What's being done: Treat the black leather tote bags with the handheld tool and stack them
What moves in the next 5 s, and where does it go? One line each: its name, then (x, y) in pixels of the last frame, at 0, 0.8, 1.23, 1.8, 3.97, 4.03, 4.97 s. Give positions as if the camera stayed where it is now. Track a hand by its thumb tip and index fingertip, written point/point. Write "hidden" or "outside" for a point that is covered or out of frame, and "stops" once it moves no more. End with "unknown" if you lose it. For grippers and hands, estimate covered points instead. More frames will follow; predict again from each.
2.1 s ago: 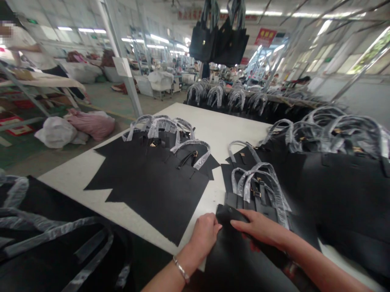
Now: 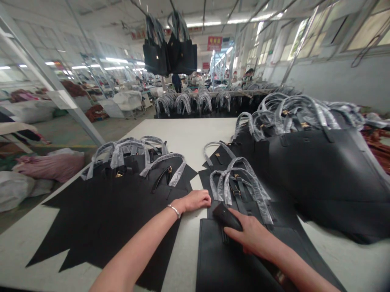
black handheld tool with hose: (229, 220) (225, 210) (232, 205) (212, 236) (273, 236) (274, 239) (287, 283)
black leather tote bag with buckle: (245, 260) (245, 247) (245, 249) (246, 268) (260, 233) (259, 233) outside
left hand: (210, 204)/(209, 205) (212, 211)/(212, 210) (211, 211)/(211, 208) (201, 261)/(204, 261) (233, 202)/(234, 207) (234, 208)/(233, 213) (248, 251)/(250, 259)
right hand: (228, 227)/(225, 211) (223, 217)/(219, 204) (227, 213)/(226, 200) (207, 244)/(206, 239) (276, 257)/(270, 226) (278, 258)/(271, 227) outside/(269, 269)

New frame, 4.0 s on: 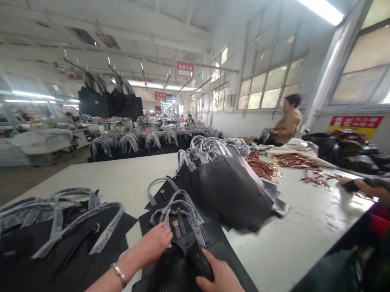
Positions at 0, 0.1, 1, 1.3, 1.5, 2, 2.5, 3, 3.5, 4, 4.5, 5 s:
black handheld tool with hose: (200, 260) (200, 263) outside (202, 285) outside (209, 288) (226, 269) (266, 289) (237, 281) (238, 256) (237, 291) outside
black leather tote bag with buckle: (189, 264) (188, 265) outside outside outside outside outside (169, 287) outside outside (166, 279) (163, 287)
left hand: (166, 242)/(169, 246) (167, 248)/(167, 254) (172, 291)/outside outside outside outside (183, 274)/(186, 276) (172, 251)/(164, 234) outside/(207, 269) outside/(206, 273) (131, 291)/outside (130, 276)/(121, 288)
right hand: (201, 283)/(198, 251) (201, 283)/(198, 251) outside outside/(198, 275) outside/(208, 286) outside/(203, 277) (221, 281)/(222, 257) outside/(259, 279) (230, 284)/(234, 291) (231, 261)/(233, 255) outside/(238, 285) outside/(226, 291)

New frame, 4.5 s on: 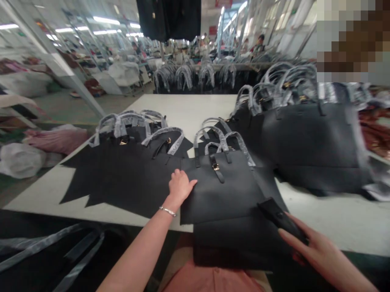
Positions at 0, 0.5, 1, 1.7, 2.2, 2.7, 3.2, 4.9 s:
black handheld tool with hose: (282, 220) (273, 227) (300, 228) (311, 242) (311, 205) (258, 193) (249, 173) (248, 184)
black leather tote bag with buckle: (219, 185) (217, 186) (189, 183) (228, 208) (224, 206) (233, 216) (235, 215) (227, 204)
left hand: (194, 180)/(183, 176) (195, 172)/(189, 176) (216, 112)/(208, 120) (251, 209)/(249, 192) (252, 209)/(252, 196) (257, 232)/(257, 214) (256, 232)/(255, 214) (208, 190)/(197, 181)
right hand: (280, 230)/(281, 217) (272, 236)/(270, 215) (297, 235)/(296, 217) (310, 244)/(302, 237) (304, 199)/(303, 206) (254, 195)/(250, 190) (243, 177)/(242, 173) (246, 194)/(250, 178)

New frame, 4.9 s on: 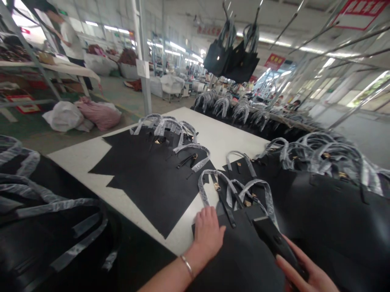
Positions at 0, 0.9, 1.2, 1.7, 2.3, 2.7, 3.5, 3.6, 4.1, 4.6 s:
black handheld tool with hose: (277, 244) outside outside outside (283, 257) (275, 234) (252, 223) (253, 222) (262, 217) (236, 214)
black leather tote bag with buckle: (238, 253) (196, 224) (179, 180) (173, 183) stops
black leather tote bag with buckle: (282, 287) (282, 287) (282, 287) (282, 287) (282, 287) (282, 287) (248, 252) (245, 252) (251, 256) (246, 255)
left hand: (225, 227)/(216, 211) (206, 159)/(207, 157) (221, 155)/(216, 146) outside/(276, 273) outside/(275, 271) (241, 229)/(245, 222) (236, 231)/(241, 206) (237, 231)/(241, 205) (234, 230)/(235, 210) (240, 249)/(244, 240)
right hand: (277, 257)/(277, 237) outside outside outside/(317, 289) (282, 248)/(273, 244) (276, 233)/(271, 225) (254, 218)/(248, 218) (255, 215)/(251, 221) (261, 213)/(258, 210) (235, 209)/(233, 215)

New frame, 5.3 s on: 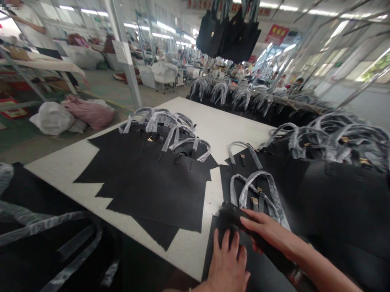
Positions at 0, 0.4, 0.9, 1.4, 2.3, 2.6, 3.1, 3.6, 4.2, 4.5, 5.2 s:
black handheld tool with hose: (239, 219) (238, 223) (266, 214) (283, 256) (292, 257) (294, 280) (301, 283) (305, 289) outside outside outside
black leather tote bag with buckle: (256, 260) (256, 260) (256, 260) (256, 260) (263, 270) (270, 287) outside outside outside (280, 257) (280, 257)
left hand: (256, 278)/(246, 246) (254, 278)/(249, 254) (243, 249)/(242, 244) (263, 199)/(266, 201) (266, 233)/(255, 237) (269, 241)/(261, 245) (274, 268)/(261, 248) (272, 275)/(270, 256) (280, 275)/(285, 249) (264, 225)/(266, 207) (271, 235)/(278, 232)
right hand: (239, 217)/(234, 213) (235, 224)/(229, 219) (266, 214)/(262, 206) (283, 268)/(281, 245) (292, 268)/(290, 248) outside/(282, 263) outside/(294, 268) outside/(292, 270) outside/(333, 280) outside outside

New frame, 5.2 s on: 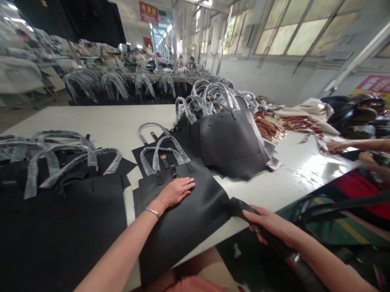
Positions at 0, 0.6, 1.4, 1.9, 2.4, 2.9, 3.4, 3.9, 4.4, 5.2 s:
black handheld tool with hose: (249, 213) (248, 219) (274, 230) (272, 230) (267, 229) (270, 228) (261, 225) (265, 225) (266, 226) (252, 229)
left hand: (190, 193)/(196, 186) (190, 192)/(191, 182) (233, 215)/(230, 216) (233, 204)/(233, 206) (236, 216)/(233, 216) (233, 204)/(234, 205) (232, 213)/(230, 214) (228, 212)/(230, 214) (231, 218)/(229, 222) (225, 221)/(226, 213)
right hand: (242, 210)/(241, 215) (242, 218)/(242, 221) (273, 235)/(268, 223) (272, 237)/(268, 224) (266, 237)/(262, 223) (268, 235)/(265, 223) (261, 232)/(256, 221) (264, 231)/(262, 220) (264, 232)/(262, 220) (247, 226)/(251, 238)

